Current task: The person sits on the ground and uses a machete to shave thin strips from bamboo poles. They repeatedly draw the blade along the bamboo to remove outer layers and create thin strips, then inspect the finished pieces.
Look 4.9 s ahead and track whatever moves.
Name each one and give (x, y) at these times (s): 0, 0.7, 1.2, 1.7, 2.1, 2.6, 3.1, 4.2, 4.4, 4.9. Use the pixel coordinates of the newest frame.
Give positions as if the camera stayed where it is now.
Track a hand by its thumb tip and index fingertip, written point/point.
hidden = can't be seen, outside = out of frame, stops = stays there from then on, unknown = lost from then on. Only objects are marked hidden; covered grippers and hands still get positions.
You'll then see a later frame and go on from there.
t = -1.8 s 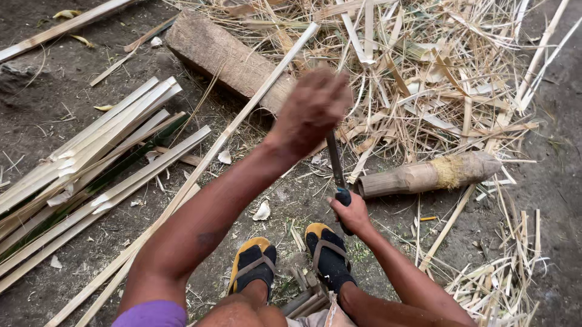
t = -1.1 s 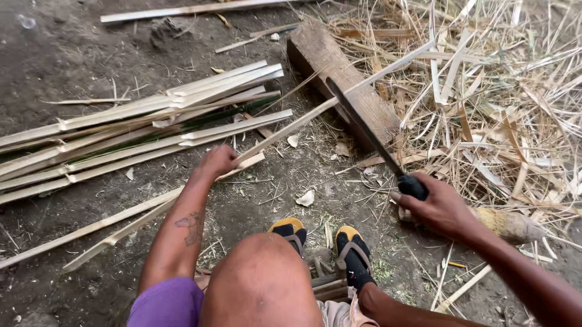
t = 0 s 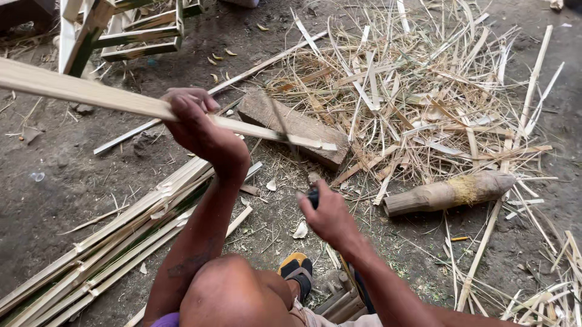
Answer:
machete with black handle: (293, 150) (318, 155) (314, 161) (324, 162) (307, 157) (273, 153) (324, 168) (284, 157) (330, 161) (330, 166)
long pale bamboo strip: (173, 111) (180, 113) (189, 111) (187, 108) (202, 112) (189, 120) (182, 108) (171, 130) (165, 124) (176, 114)
left hand: (171, 95)/(199, 105) (171, 96)/(199, 105) (171, 94)/(206, 109) (168, 86)/(201, 104) (204, 97)/(216, 113) (191, 101)/(198, 120) (167, 92)/(185, 104) (148, 124)/(173, 123) (136, 120)/(165, 119) (173, 89)/(188, 115)
right hand: (303, 201)/(310, 204) (321, 192)/(325, 199) (313, 192)/(319, 195) (335, 193)/(342, 195) (316, 202)/(320, 202) (305, 200)/(311, 201) (326, 195)/(332, 197) (310, 207)/(315, 210) (330, 197)/(337, 196) (332, 202)/(337, 206)

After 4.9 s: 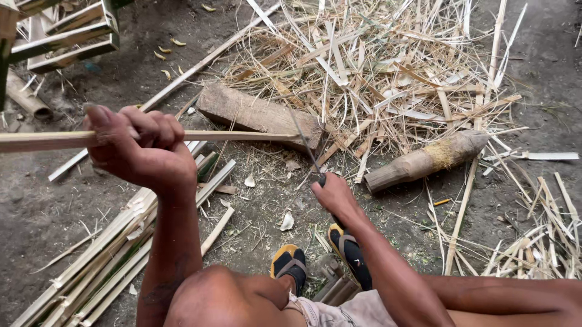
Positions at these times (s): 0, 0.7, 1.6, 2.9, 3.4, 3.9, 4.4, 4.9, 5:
machete with black handle: (307, 150) (294, 149) (300, 150) (298, 142) (294, 140) (330, 147) (295, 177) (267, 194) (275, 189)
long pale bamboo strip: (114, 138) (107, 132) (123, 120) (100, 131) (89, 132) (65, 145) (99, 293) (133, 275) (133, 275)
long pale bamboo strip: (118, 263) (118, 263) (118, 263) (118, 263) (118, 263) (118, 263) (118, 263) (118, 263) (84, 296)
left hand: (102, 110)/(130, 135) (88, 114)/(110, 138) (127, 112)/(166, 120) (99, 113)/(142, 118) (73, 126)/(127, 130) (47, 146)/(96, 142) (190, 230)/(183, 228) (195, 246)/(180, 235) (194, 237)/(172, 219)
right hand: (315, 186)/(320, 189) (306, 189)/(311, 192) (314, 197)/(319, 200) (313, 184)/(315, 177) (312, 178)/(317, 179) (328, 171)/(336, 170) (309, 202)/(317, 194) (297, 211)/(304, 202) (308, 203)/(314, 191)

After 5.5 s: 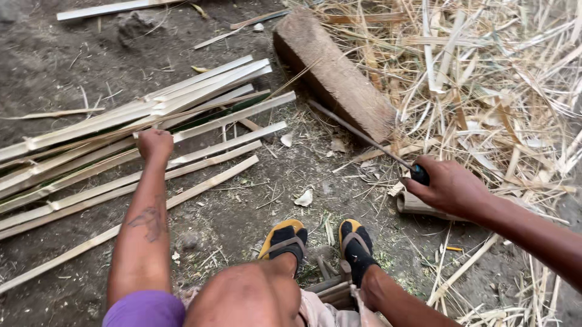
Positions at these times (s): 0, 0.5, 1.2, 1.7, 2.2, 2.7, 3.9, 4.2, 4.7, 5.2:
machete with black handle: (373, 143) (392, 147) (362, 145) (379, 131) (391, 130) (324, 160) (345, 139) (335, 145) (352, 139) (387, 123)
long pale bamboo strip: (132, 154) (293, 137) (318, 122) (379, 86) (408, 90) (399, 96) (410, 96) (405, 95) (400, 98) (387, 103)
left hand: (170, 129)/(174, 132) (255, 154)/(238, 118) (269, 158)/(254, 135) (232, 124)/(220, 96) (284, 156)/(274, 158) (273, 162)/(266, 168) (268, 161)/(259, 169) (262, 162)/(255, 168) (258, 161)/(250, 170) (237, 171)/(232, 171)
right hand: (405, 183)/(419, 178) (375, 172)/(388, 176) (372, 188)/(387, 176) (386, 170)/(399, 176) (388, 170)/(396, 180) (365, 184)/(375, 189) (352, 184)/(361, 182) (348, 191)/(357, 185) (361, 180)/(369, 177) (390, 159)/(400, 159)

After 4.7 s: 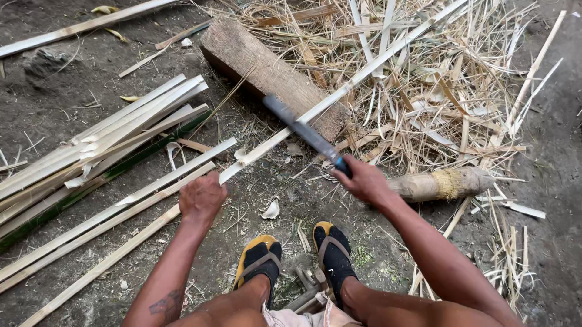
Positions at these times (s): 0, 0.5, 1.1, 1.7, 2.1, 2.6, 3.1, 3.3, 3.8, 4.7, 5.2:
machete with black handle: (311, 138) (343, 115) (299, 143) (315, 128) (339, 112) (301, 132) (352, 105) (288, 158) (299, 147) (341, 112) (308, 136)
long pale bamboo strip: (335, 98) (324, 103) (316, 111) (297, 125) (296, 127) (275, 139) (256, 157) (252, 160) (236, 171) (215, 185) (231, 182)
left hand: (222, 179)/(215, 190) (202, 193)/(197, 194) (210, 185)/(207, 183) (199, 192)/(196, 189) (253, 166)/(244, 161) (211, 185)/(203, 193) (233, 182)/(224, 186) (249, 167)/(241, 174) (215, 187)/(212, 191) (207, 197)/(200, 196) (247, 180)/(241, 187)
right hand: (327, 178)/(336, 172) (353, 151)/(363, 148) (324, 179)/(330, 168) (334, 171)/(341, 162) (339, 156)/(349, 154) (324, 173)/(331, 163) (355, 147)/(365, 151) (327, 178)/(334, 171) (329, 179)/(337, 168) (343, 163)/(353, 153) (328, 174)/(338, 169)

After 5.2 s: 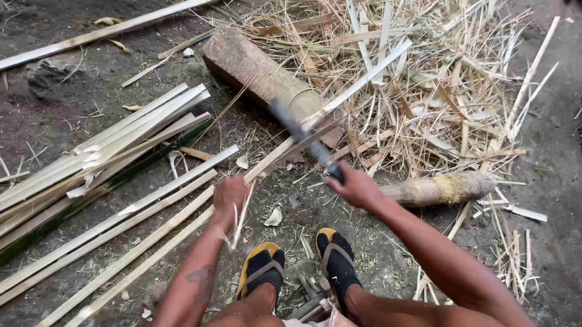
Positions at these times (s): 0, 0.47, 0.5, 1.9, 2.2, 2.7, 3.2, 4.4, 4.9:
machete with black handle: (309, 143) (331, 122) (330, 123) (299, 137) (301, 113) (322, 127) (328, 129) (364, 156) (346, 181)
long pale bamboo strip: (232, 189) (209, 188) (208, 190) (89, 106) (103, 109) (95, 123) (98, 155) (202, 167) (202, 167)
thin curled bamboo shaving: (247, 200) (247, 200) (247, 200) hidden hidden hidden (367, 195) (337, 119) (401, 122)
left hand: (249, 186)/(242, 194) (240, 203)/(228, 194) (251, 206)/(242, 198) (80, 65)/(139, 107) (117, 70)/(165, 111) (98, 80)/(149, 115) (51, 146)/(98, 157) (318, 142)/(312, 153) (357, 126)/(378, 117)
right hand: (329, 179)/(339, 175) (345, 169)/(358, 157) (346, 171)/(359, 157) (310, 183)/(320, 178) (308, 163)/(319, 161) (325, 158)/(332, 156) (336, 164)/(343, 150) (352, 206)/(352, 206) (340, 193)/(343, 201)

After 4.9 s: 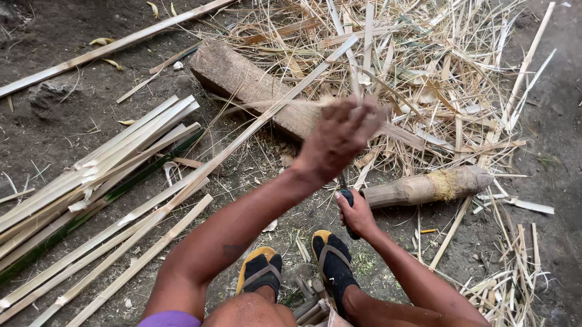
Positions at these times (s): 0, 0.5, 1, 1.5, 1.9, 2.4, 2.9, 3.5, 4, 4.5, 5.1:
machete with black handle: (344, 182) (410, 75) (342, 123) (343, 126) (344, 120) (298, 158) (293, 165) (323, 136) (367, 100) (278, 178) (305, 147)
long pale bamboo strip: (200, 174) (200, 174) (245, 167) (243, 171) (227, 185) (312, 119) (318, 116) (301, 133) (297, 135) (303, 128) (292, 139)
left hand: (347, 126)/(366, 117) (243, 178)/(237, 157) (271, 152)/(254, 127) (245, 180)/(239, 177) (227, 187)/(223, 195) (245, 185)/(243, 186) (252, 186)/(249, 196) (214, 210)/(214, 216) (193, 228)/(196, 230) (255, 188)/(254, 196) (229, 211)/(229, 220)
right hand: (337, 194)/(341, 202) (403, 109)/(412, 119) (350, 173)/(363, 160) (361, 165)/(372, 155) (353, 161)/(366, 161) (327, 191)/(335, 180) (322, 201)/(329, 192) (343, 176)/(351, 165) (374, 142)/(385, 140) (313, 209)/(317, 193) (340, 179)/(345, 172)

